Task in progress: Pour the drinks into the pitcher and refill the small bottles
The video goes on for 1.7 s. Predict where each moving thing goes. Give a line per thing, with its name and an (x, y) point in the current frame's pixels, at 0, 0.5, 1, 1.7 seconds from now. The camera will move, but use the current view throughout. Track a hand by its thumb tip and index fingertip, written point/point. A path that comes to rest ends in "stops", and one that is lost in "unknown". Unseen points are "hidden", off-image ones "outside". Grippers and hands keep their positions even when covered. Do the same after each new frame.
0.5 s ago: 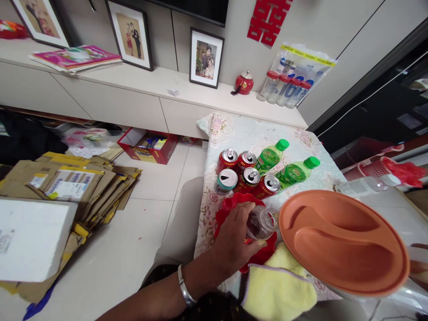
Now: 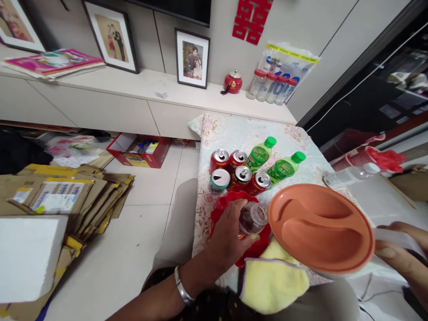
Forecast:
clear pitcher with orange lid: hidden (335, 227) (364, 221) (315, 196)
small clear bottle of dark drink: (251, 218) (248, 220) (239, 214) (247, 218)
left hand: (254, 235)/(247, 203) (253, 232)/(246, 202) (249, 225)/(240, 200) (253, 235)/(250, 202)

